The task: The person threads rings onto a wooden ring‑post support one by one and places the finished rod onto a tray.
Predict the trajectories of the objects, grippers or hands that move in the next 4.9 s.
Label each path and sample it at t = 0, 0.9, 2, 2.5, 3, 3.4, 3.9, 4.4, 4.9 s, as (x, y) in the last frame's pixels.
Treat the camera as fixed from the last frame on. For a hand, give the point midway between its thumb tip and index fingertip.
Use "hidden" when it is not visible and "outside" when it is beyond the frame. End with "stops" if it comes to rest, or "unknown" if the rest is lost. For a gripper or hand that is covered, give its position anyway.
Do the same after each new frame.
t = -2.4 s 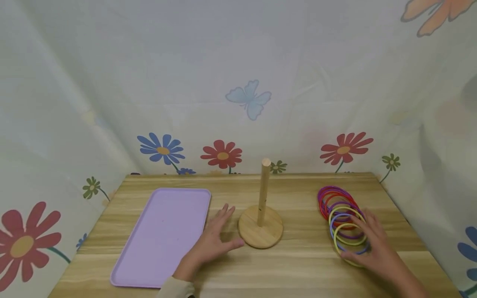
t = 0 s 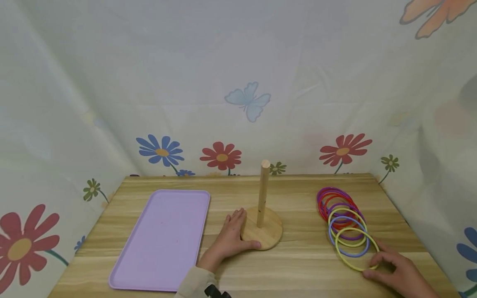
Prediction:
yellow plastic ring: (357, 249) (358, 239) (345, 222) (342, 215) (342, 209) (341, 205) (336, 197) (333, 192) (326, 184)
right hand: (358, 265) (359, 252) (349, 236) (346, 231) (347, 225) (348, 220) (343, 212) (339, 207) (334, 200)

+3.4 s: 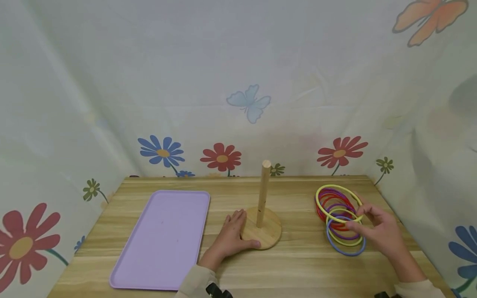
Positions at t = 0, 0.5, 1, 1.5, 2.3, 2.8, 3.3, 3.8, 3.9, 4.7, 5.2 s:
yellow plastic ring: (339, 204) (334, 195) (331, 191) (324, 183) (310, 162) (295, 159) (282, 162) (275, 172) (274, 176) (274, 193) (273, 202)
right hand: (345, 219) (340, 211) (337, 206) (332, 198) (320, 177) (305, 173) (291, 177) (284, 188) (282, 191) (278, 207) (276, 215)

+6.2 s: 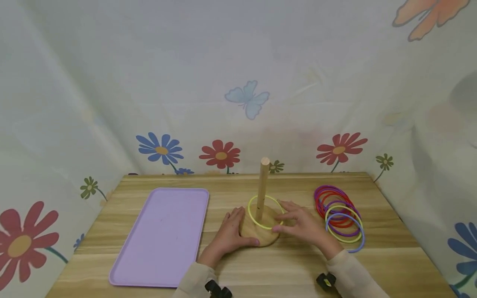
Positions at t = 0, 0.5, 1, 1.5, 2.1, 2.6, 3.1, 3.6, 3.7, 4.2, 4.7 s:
yellow plastic ring: (266, 213) (264, 216) (261, 219) (259, 221) stops
right hand: (269, 222) (267, 224) (265, 226) (260, 226) (257, 221) (267, 216) (293, 217) (325, 219) (327, 220) (342, 235) (345, 244)

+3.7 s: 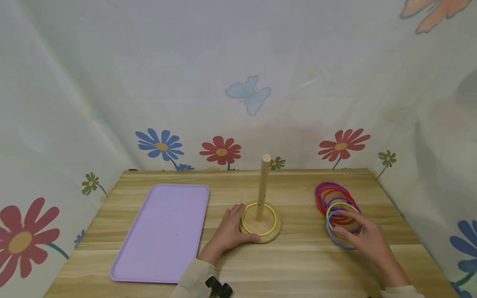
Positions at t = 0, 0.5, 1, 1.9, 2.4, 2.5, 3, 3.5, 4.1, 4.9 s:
blue plastic ring: (346, 229) (346, 229) (349, 231) (349, 227) (350, 225) (350, 225) (352, 222) (351, 219) (349, 218) (348, 207)
right hand: (329, 218) (343, 232) (346, 241) (345, 239) (345, 239) (346, 238) (347, 237) (348, 234) (347, 233) (347, 221)

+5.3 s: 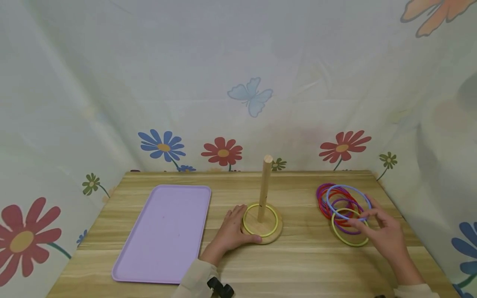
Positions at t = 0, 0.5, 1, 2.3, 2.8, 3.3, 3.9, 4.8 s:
blue plastic ring: (349, 203) (354, 189) (352, 178) (330, 161) (312, 157) (286, 159) (274, 173) (270, 191)
right hand: (349, 217) (355, 204) (355, 194) (336, 178) (319, 173) (294, 175) (281, 189) (275, 205)

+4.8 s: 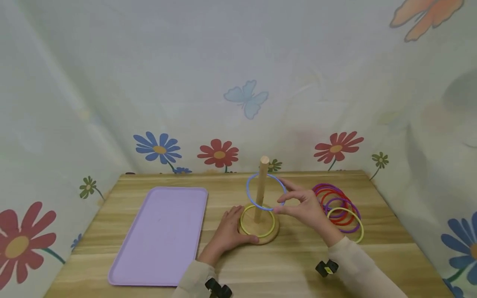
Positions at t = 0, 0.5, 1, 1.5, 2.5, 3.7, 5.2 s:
blue plastic ring: (266, 192) (264, 200) (263, 207) (263, 209) (258, 218) stops
right hand: (271, 205) (268, 212) (267, 217) (267, 219) (263, 225) (269, 217) (349, 234)

